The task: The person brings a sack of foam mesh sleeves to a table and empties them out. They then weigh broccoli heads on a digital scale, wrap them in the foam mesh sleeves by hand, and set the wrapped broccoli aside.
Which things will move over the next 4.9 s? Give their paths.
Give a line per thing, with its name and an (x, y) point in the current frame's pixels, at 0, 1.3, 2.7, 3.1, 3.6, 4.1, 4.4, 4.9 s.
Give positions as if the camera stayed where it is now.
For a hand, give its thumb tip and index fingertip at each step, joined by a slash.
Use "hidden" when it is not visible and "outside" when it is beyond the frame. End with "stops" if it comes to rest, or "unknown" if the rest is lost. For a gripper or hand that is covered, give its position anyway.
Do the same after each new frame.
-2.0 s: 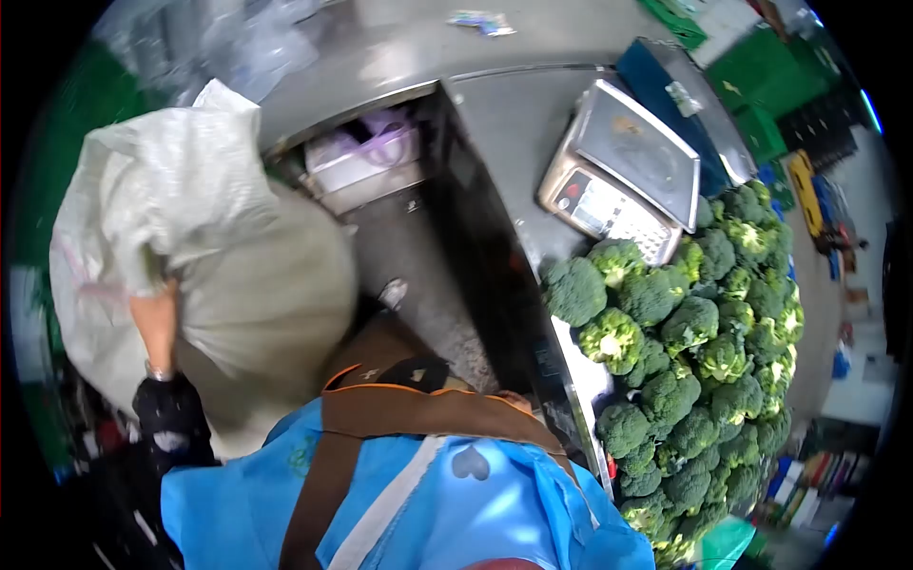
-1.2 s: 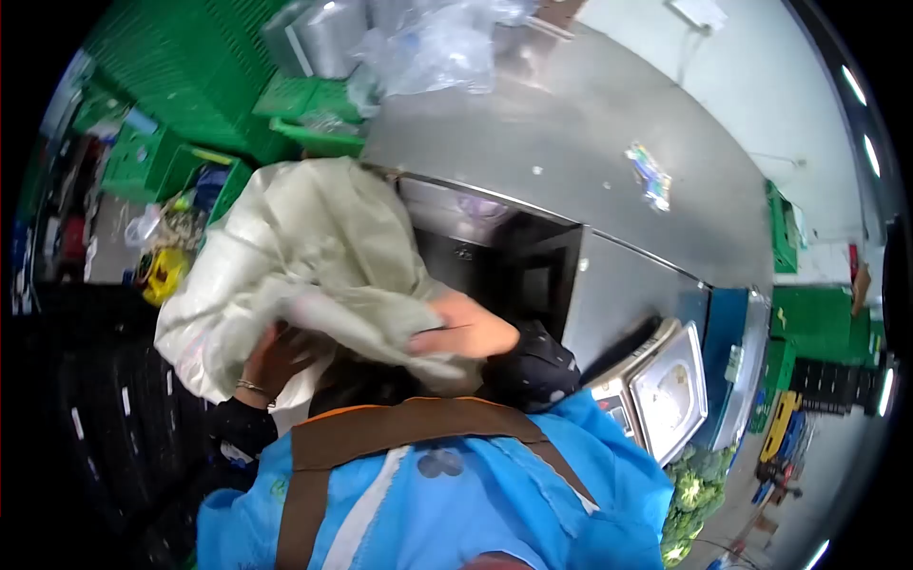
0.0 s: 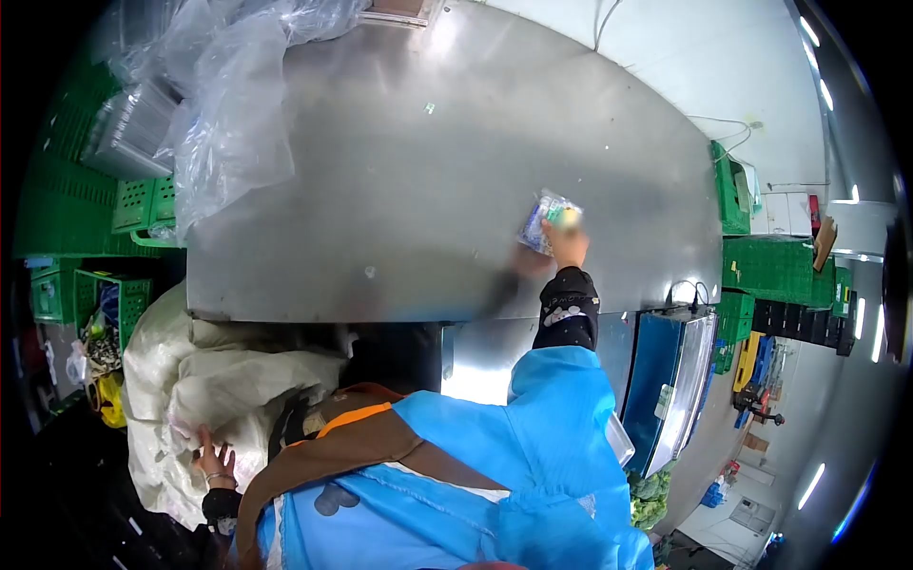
large white woven sack: (214, 399) (236, 419) (188, 458) (193, 446) (170, 440) (158, 397) (293, 317) (293, 317)
small colorful packet: (551, 222) (351, 281) hidden hidden hidden hidden hidden hidden
large bunch of white foam sleeves: hidden hidden hidden hidden hidden hidden (208, 393) (250, 402)
left hand: (202, 428)/(199, 439) (216, 490)/(211, 487) outside outside (135, 488)/(119, 485) (166, 470)/(152, 458) (181, 466)/(168, 453) (217, 474)/(202, 460)
right hand: (545, 222)/(564, 225) (324, 293)/(324, 289) (147, 518)/(136, 513) (127, 439)/(116, 440) (155, 540)/(148, 543) (168, 494)/(149, 486) (180, 451)/(152, 431) (197, 427)/(177, 410)

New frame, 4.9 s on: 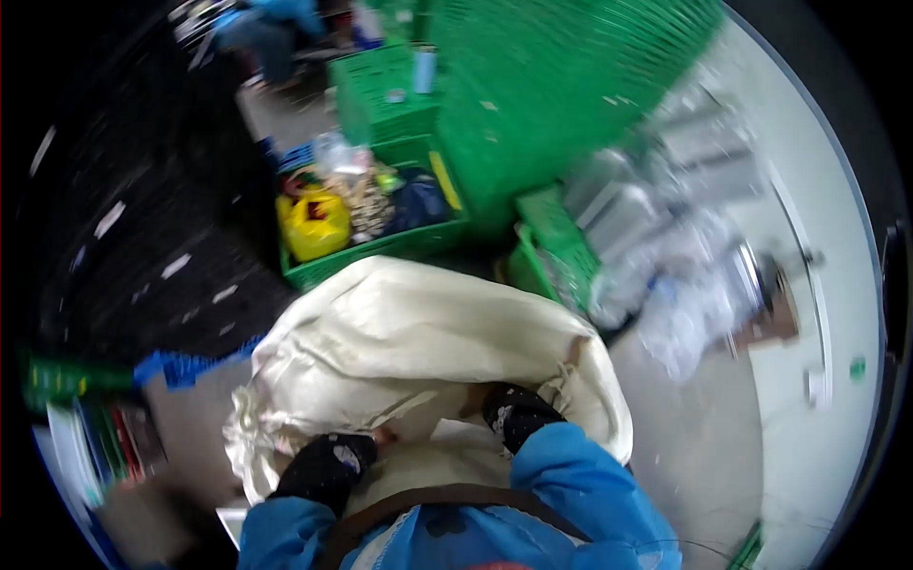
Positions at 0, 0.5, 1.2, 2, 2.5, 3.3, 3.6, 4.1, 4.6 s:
large white woven sack: (428, 363) (428, 363) (428, 363) (552, 411) (537, 415) (506, 409) stops
large bunch of white foam sleeves: (435, 416) (550, 423) (734, 470) (710, 479) stops
small bunch of white foam sleeves: hidden hidden hidden hidden hidden hidden hidden (663, 521) (726, 535)
left hand: (402, 437)/(393, 408) (572, 527)/(618, 449) (732, 494)/(758, 475) (650, 420)/(688, 392) (551, 493)/(558, 480) (471, 479)/(466, 463) (490, 478)/(490, 463) (669, 544)/(686, 533) (738, 507)/(747, 521)
right hand: (459, 403)/(446, 364) (649, 555)/(672, 505) (723, 541)/(746, 538) (624, 490)/(632, 473) (611, 489)/(603, 478) (558, 467)/(560, 449) (559, 469)/(559, 456) (667, 553)/(693, 526) (711, 559)/outside

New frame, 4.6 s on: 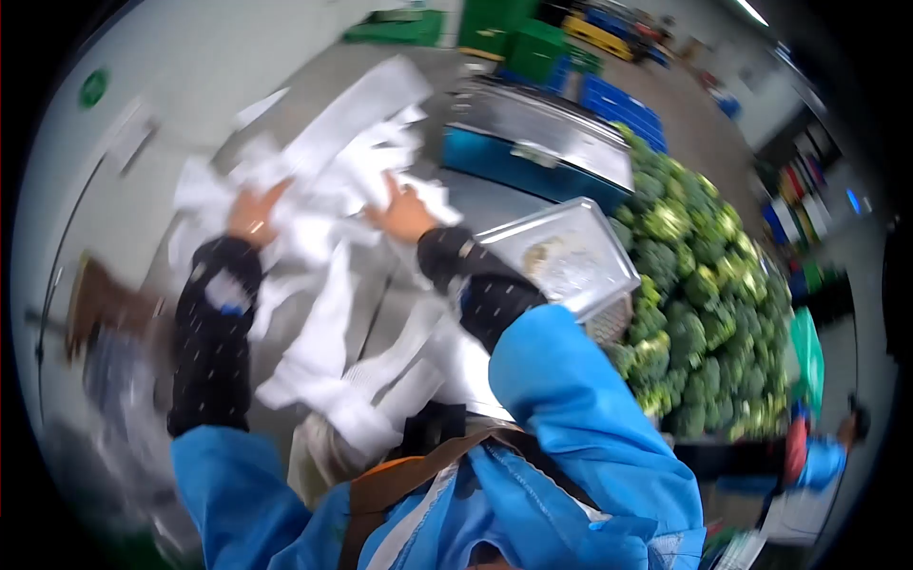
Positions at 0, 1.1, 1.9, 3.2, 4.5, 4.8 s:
digital scale: (568, 268) (516, 280) stops
small bunch of white foam sleeves: (328, 178) (383, 169) stops
broccoli head: hidden (654, 352) (654, 352) (548, 268) (558, 260) (558, 260)
white foam mesh sleeve: hidden hidden hidden (486, 296) (564, 309) (537, 343)
left hand: (273, 225)/(285, 180) (468, 246)/(460, 237) (353, 202)/(334, 201) (481, 291)/(487, 245) (538, 298)/(547, 302) (511, 331)/(522, 317)
right hand: (366, 213)/(387, 173) (590, 307)/(601, 308) (586, 374)/(587, 367) (553, 297)/(582, 262) (619, 299)/(605, 289) (575, 349)/(567, 331)

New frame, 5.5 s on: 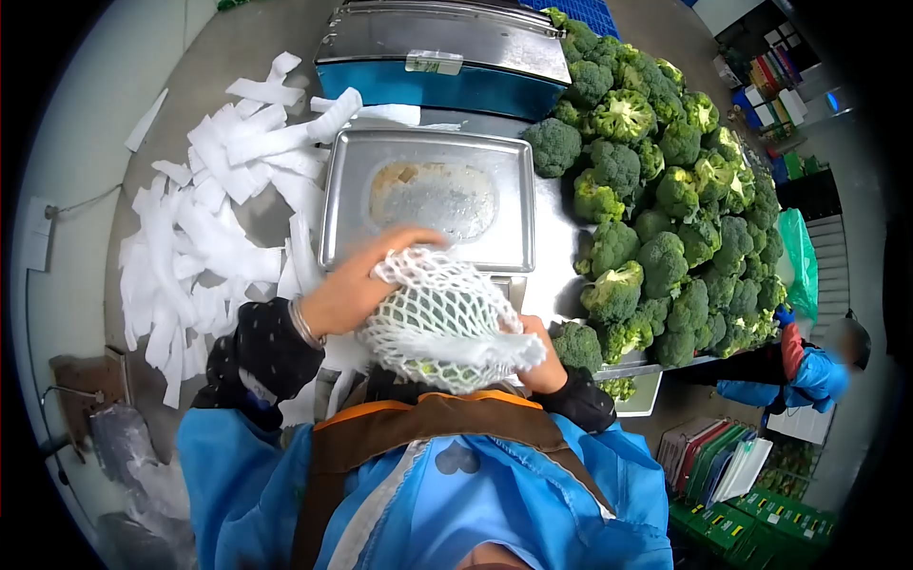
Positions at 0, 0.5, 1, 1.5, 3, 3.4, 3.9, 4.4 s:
broccoli head: (435, 321) (418, 321) (259, 184) (231, 203) stops
white foam mesh sleeve: (445, 322) (432, 315) (260, 184) (231, 203) stops
broccoli head: (615, 167) (615, 167) (615, 167) (615, 167) (615, 167) (615, 167) (615, 167) (454, 322)
white foam mesh sleeve: (307, 131) (307, 131) (307, 131) (337, 109) (491, 264) (474, 337) (439, 264) (459, 309)
left hand: (411, 271)/(428, 260) (371, 293)/(400, 283) (221, 194)/(239, 178) (356, 122)/(342, 110) (517, 251)/(516, 202) (430, 241)/(462, 245) (398, 226)/(395, 200) (436, 251)/(430, 246)
right hand: (493, 332)/(479, 322) (540, 335)/(471, 309) (503, 265)/(499, 262) (592, 215)/(623, 196) (558, 211)/(565, 194) (552, 324)/(516, 256) (499, 284)/(515, 250) (510, 293)/(491, 274)

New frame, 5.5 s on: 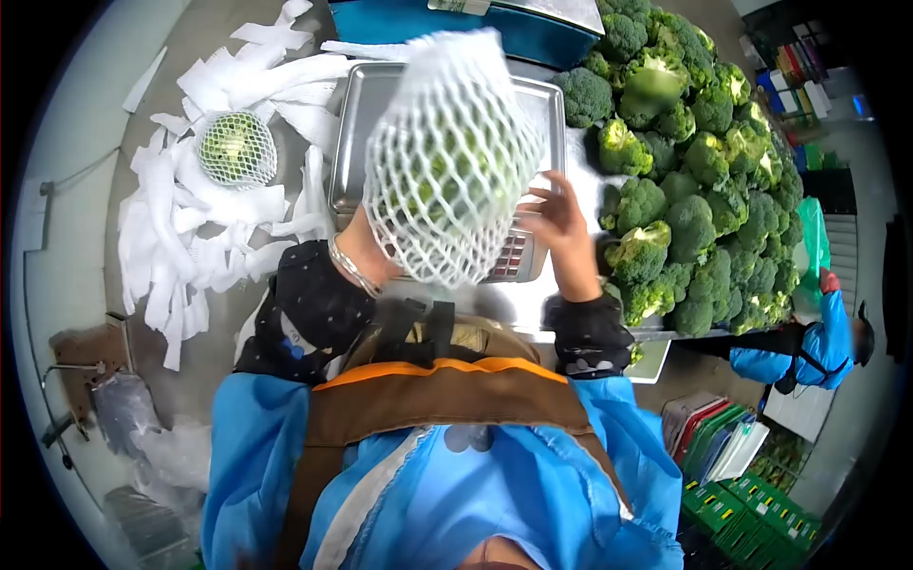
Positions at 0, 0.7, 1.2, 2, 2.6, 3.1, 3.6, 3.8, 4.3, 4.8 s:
broccoli head: (445, 178) (382, 182) (317, 101) (284, 31) stops
white foam mesh sleeve: (449, 164) (388, 181) (319, 102) (284, 31) stops
broccoli head: (639, 251) (639, 251) (639, 251) (639, 221) (485, 147) stops
white foam mesh sleeve: hidden hidden hidden hidden (310, 250) (493, 275) (472, 303) (487, 315) (558, 244) (488, 177)
left hand: (389, 171)/(440, 169) (339, 157)/(369, 144) (278, 104)/(297, 93) (270, 193)/(276, 180) (359, 211)/(347, 167) (513, 209)/(522, 153) (492, 259)/(482, 219) (490, 274)/(481, 244) (460, 253)/(498, 234) (418, 149)/(415, 154)
right hand: (522, 228)/(540, 169) (412, 169)/(443, 121) (512, 159)/(505, 135) (639, 238)/(675, 220) (460, 235)/(462, 117) (550, 175)/(557, 144) (510, 216)/(515, 198) (509, 239)/(512, 224) (603, 277)/(568, 205) (547, 194)/(575, 153)

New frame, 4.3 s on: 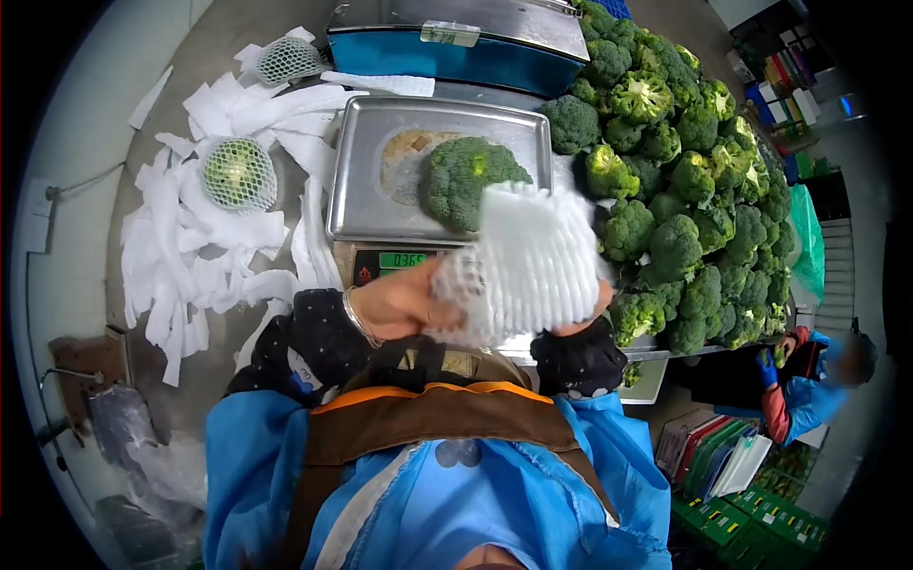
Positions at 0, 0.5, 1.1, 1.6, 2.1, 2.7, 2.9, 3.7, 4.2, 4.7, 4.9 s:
broccoli head: (474, 182) (474, 182) (470, 243) (457, 263) (292, 97) (175, 125) stops
white foam mesh sleeve: (521, 264) (471, 208) (468, 238) (465, 268) (294, 98) (175, 125) stops
broccoli head: (609, 172) (609, 172) (609, 172) (609, 172) (609, 172) (609, 172) (609, 168) (476, 189) (476, 189) (476, 206) (465, 195)
white foam mesh sleeve: (382, 83) (382, 83) (382, 83) (382, 83) (382, 83) (382, 83) (386, 67) (380, 253) (404, 263) (329, 222) (374, 255)
white foam mesh sleeve: hidden hidden hidden hidden hidden hidden hidden (411, 248) (452, 318) (423, 343) (423, 343)
left hand: (444, 277)/(481, 259) (410, 179)/(407, 184) (413, 198)/(423, 195) (408, 246)/(442, 233) (260, 133)/(271, 114) (322, 107)/(328, 92) (322, 70)/(321, 63) (356, 227)/(357, 178) (443, 166)/(448, 139) (324, 123)/(338, 87) (363, 171)/(381, 126)
right hand: (580, 296)/(546, 230) (533, 221)/(557, 179) (518, 237)/(503, 239) (574, 306)/(509, 283) (492, 292)/(497, 265) (626, 236)/(637, 224) (606, 188)/(634, 157) (462, 262)/(448, 250) (499, 222)/(507, 146) (484, 241)/(512, 173) (502, 196)/(484, 143)

